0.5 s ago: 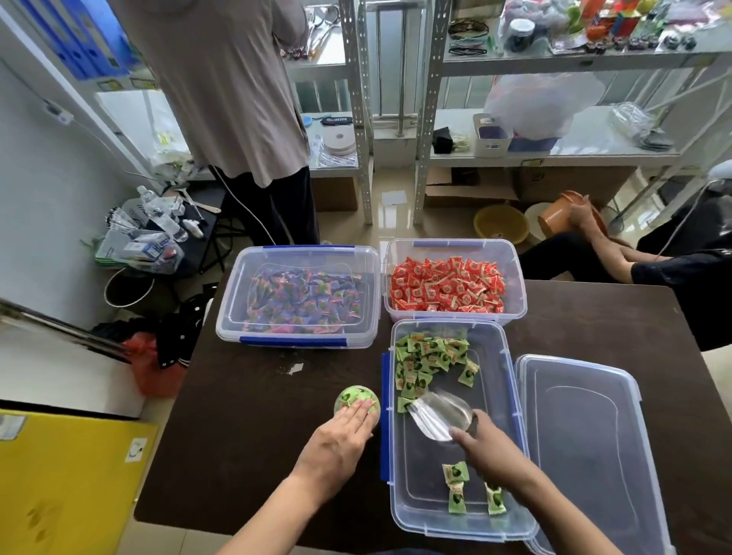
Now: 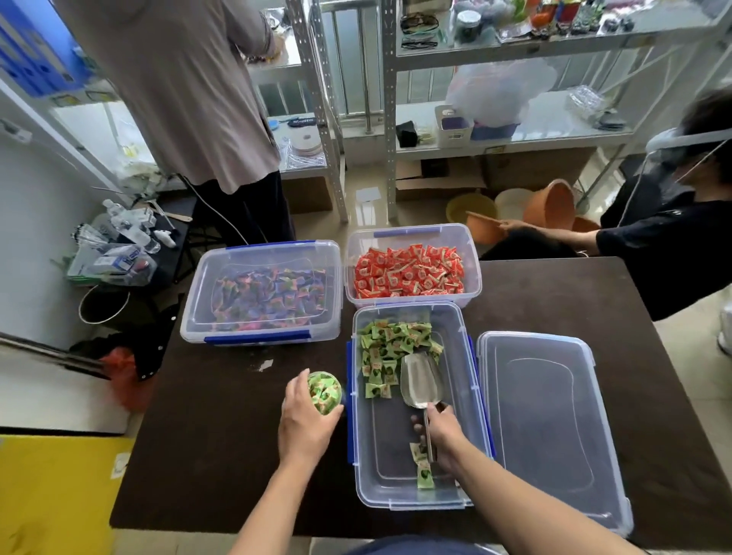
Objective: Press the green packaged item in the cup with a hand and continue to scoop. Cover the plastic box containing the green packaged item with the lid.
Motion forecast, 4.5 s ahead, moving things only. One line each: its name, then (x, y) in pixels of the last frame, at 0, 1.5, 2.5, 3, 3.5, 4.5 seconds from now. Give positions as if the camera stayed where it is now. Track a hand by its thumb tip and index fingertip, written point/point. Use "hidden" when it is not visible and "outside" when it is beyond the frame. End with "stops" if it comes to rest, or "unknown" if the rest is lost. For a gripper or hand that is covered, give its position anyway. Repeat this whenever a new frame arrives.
metal scoop: (421, 387) (436, 398) stops
clear plastic lid: (549, 423) (592, 423) (419, 403) (429, 430) (427, 432) (417, 413)
clear plastic box of green candies: (416, 403) (416, 403) (417, 410) (428, 436) (425, 437) (415, 418)
left hand: (343, 407)/(306, 370) (585, 425)/(528, 383) (367, 416)/(353, 377) (373, 442)/(361, 395) (384, 432)/(342, 420) (372, 414)/(353, 408)
right hand: (429, 407)/(426, 409) (635, 423)/(649, 414) (464, 389)/(468, 377) (480, 418)/(489, 396) (478, 415)/(500, 401) (465, 395)/(477, 375)

